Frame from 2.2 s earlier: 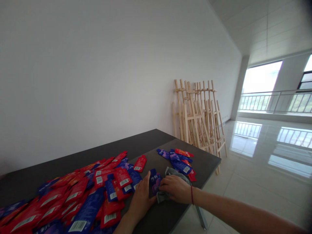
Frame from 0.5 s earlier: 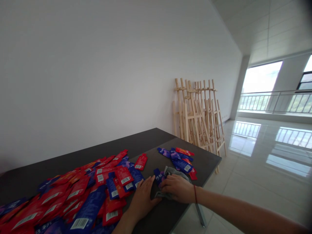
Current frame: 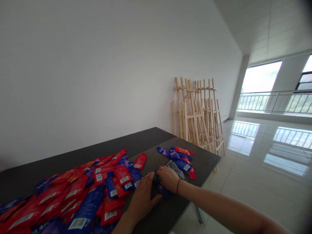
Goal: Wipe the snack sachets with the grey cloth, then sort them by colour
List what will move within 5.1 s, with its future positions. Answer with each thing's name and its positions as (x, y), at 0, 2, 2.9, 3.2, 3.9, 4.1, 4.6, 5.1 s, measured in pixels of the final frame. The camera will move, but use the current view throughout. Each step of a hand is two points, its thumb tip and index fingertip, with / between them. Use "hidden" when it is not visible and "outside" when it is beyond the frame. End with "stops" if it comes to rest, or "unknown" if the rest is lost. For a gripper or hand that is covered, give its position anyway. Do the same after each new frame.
grey cloth: (173, 171) (158, 173) (170, 170) (167, 167) (165, 166) (164, 166) (164, 167) (166, 172)
blue snack sachet: (161, 185) (131, 174) stops
blue snack sachet: (164, 151) (149, 174) (150, 181) (150, 182) (151, 184) (151, 185) (151, 183) (147, 181)
left hand: (158, 195)/(155, 175) (153, 182)/(150, 172) (153, 189)/(146, 173) (151, 188)/(147, 174) (152, 193)/(146, 171) (152, 193)/(146, 172) (152, 193)/(145, 169) (150, 191)/(145, 169)
right hand: (160, 181)/(159, 177) (159, 172)/(158, 170) (152, 179)/(151, 176) (150, 176)/(149, 174) (147, 171)/(147, 171) (146, 181)/(146, 179) (151, 178)/(150, 177) (148, 184)/(148, 182)

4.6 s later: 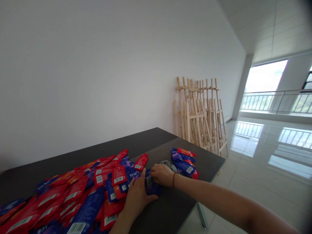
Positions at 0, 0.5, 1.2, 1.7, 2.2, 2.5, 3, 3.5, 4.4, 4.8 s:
grey cloth: (167, 168) (169, 174) (165, 174) (170, 170) (183, 174) (170, 187) (173, 184) (178, 181) (175, 178) (170, 171)
blue snack sachet: (153, 185) (150, 183) (148, 185) (155, 182) hidden hidden hidden (136, 178) stops
blue snack sachet: (186, 168) (186, 168) (186, 168) (181, 166) (176, 165) (157, 175) (154, 182) (161, 184) (154, 183) (156, 189)
left hand: (154, 196)/(147, 170) (152, 194)/(147, 171) (150, 191)/(145, 171) (154, 192)/(154, 178) (140, 185)/(147, 178) (141, 184)/(146, 178) (150, 189)/(152, 177) (151, 184)/(159, 184) (156, 195)/(152, 174) (156, 194)/(150, 171)
right hand: (153, 180)/(152, 179) (150, 187)/(150, 184) (144, 182)/(145, 179) (170, 171)/(169, 166) (161, 176)/(162, 172) (159, 198)/(153, 189) (161, 192)/(158, 183) (164, 169)/(164, 161) (162, 195)/(153, 189) (154, 184)/(149, 180)

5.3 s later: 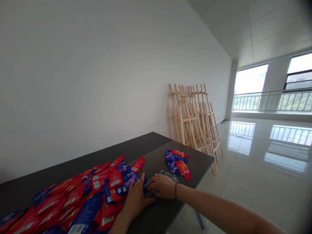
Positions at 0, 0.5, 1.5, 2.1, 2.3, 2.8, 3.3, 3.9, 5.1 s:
grey cloth: (166, 178) (165, 175) (158, 172) (155, 175) (154, 171) (155, 173) (164, 173) (168, 179) (169, 172)
blue snack sachet: (148, 187) (151, 192) (154, 193) (155, 191) (159, 190) (157, 186) (151, 193) stops
left hand: (151, 198)/(145, 176) (153, 198)/(146, 176) (151, 199)/(143, 173) (153, 199)/(154, 187) (154, 197)/(162, 190) (148, 188)/(154, 188) (150, 203)/(148, 182) (150, 206)/(144, 181) (150, 206)/(144, 181)
right hand: (154, 195)/(148, 191) (149, 186)/(145, 181) (143, 184)/(141, 181) (156, 172)/(153, 169) (157, 170)/(154, 168) (155, 173)/(153, 169) (151, 183)/(149, 179) (157, 196)/(152, 191) (159, 190)/(154, 186)

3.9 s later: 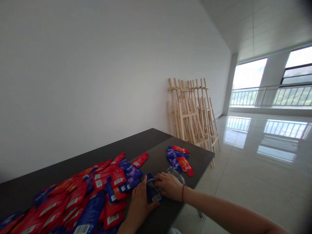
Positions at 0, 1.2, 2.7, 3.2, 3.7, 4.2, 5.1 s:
grey cloth: (171, 176) (171, 169) (165, 172) (167, 174) (176, 184) (172, 181) (171, 178)
blue snack sachet: (153, 190) (155, 190) (160, 193) (135, 182) (131, 182) (127, 184) (127, 184)
blue snack sachet: (175, 163) (175, 163) (175, 163) (175, 163) (171, 162) (154, 185) (153, 188)
left hand: (153, 202)/(147, 178) (154, 202)/(147, 178) (154, 191)/(163, 191) (120, 189)/(131, 183) (114, 196)/(123, 184) (139, 194)/(148, 180) (154, 202)/(151, 188)
right hand: (160, 193)/(155, 188) (162, 187)/(156, 183) (162, 177)/(159, 175) (161, 179)/(159, 169) (163, 177)/(164, 175) (164, 177)/(163, 173) (155, 188)/(153, 186)

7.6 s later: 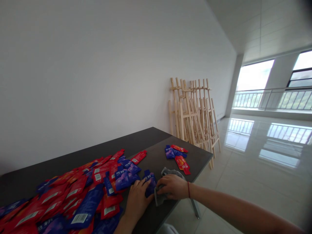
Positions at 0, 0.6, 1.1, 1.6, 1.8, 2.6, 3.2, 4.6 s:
grey cloth: (167, 181) (155, 179) (164, 175) (161, 173) (164, 175) (169, 175) (172, 170) (162, 180)
blue snack sachet: (150, 183) (149, 177) (145, 182) (146, 183) (148, 182) (151, 184) (145, 174) (99, 182)
red snack sachet: (182, 164) (182, 164) (182, 164) (182, 164) (182, 164) (182, 164) (182, 164) (164, 164)
left hand: (151, 193)/(151, 182) (148, 181)/(148, 185) (149, 193)/(145, 176) (150, 194)/(142, 175) (150, 196)/(144, 175) (151, 196)/(148, 177) (149, 186)/(156, 183) (142, 191)/(147, 183)
right hand: (165, 199)/(157, 196) (154, 177)/(151, 173) (151, 191)/(149, 187) (147, 185)/(145, 183) (155, 199)/(150, 195) (163, 195)/(156, 191) (158, 182)/(157, 178) (167, 168)/(162, 163)

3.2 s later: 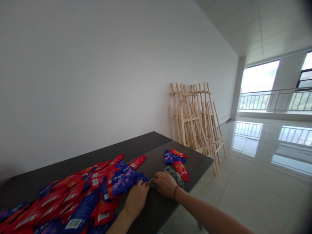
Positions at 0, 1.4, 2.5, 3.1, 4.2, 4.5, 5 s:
grey cloth: (171, 176) (160, 186) (161, 180) (159, 179) (156, 174) (157, 195) (153, 176)
blue snack sachet: (141, 180) (96, 188) stops
red snack sachet: (181, 171) (162, 170) (145, 192) (143, 194) (146, 192) (144, 187) (146, 193)
left hand: (145, 193)/(152, 190) (138, 197)/(143, 189) (145, 203)/(144, 189) (143, 207)/(142, 198) (144, 206)/(141, 185) (143, 206)/(144, 187) (143, 205)/(141, 184)
right hand: (156, 188)/(154, 184) (165, 174)/(160, 168) (166, 185)/(161, 174) (153, 191)/(146, 184) (149, 183)/(144, 180) (156, 206)/(145, 202) (145, 186)/(141, 182)

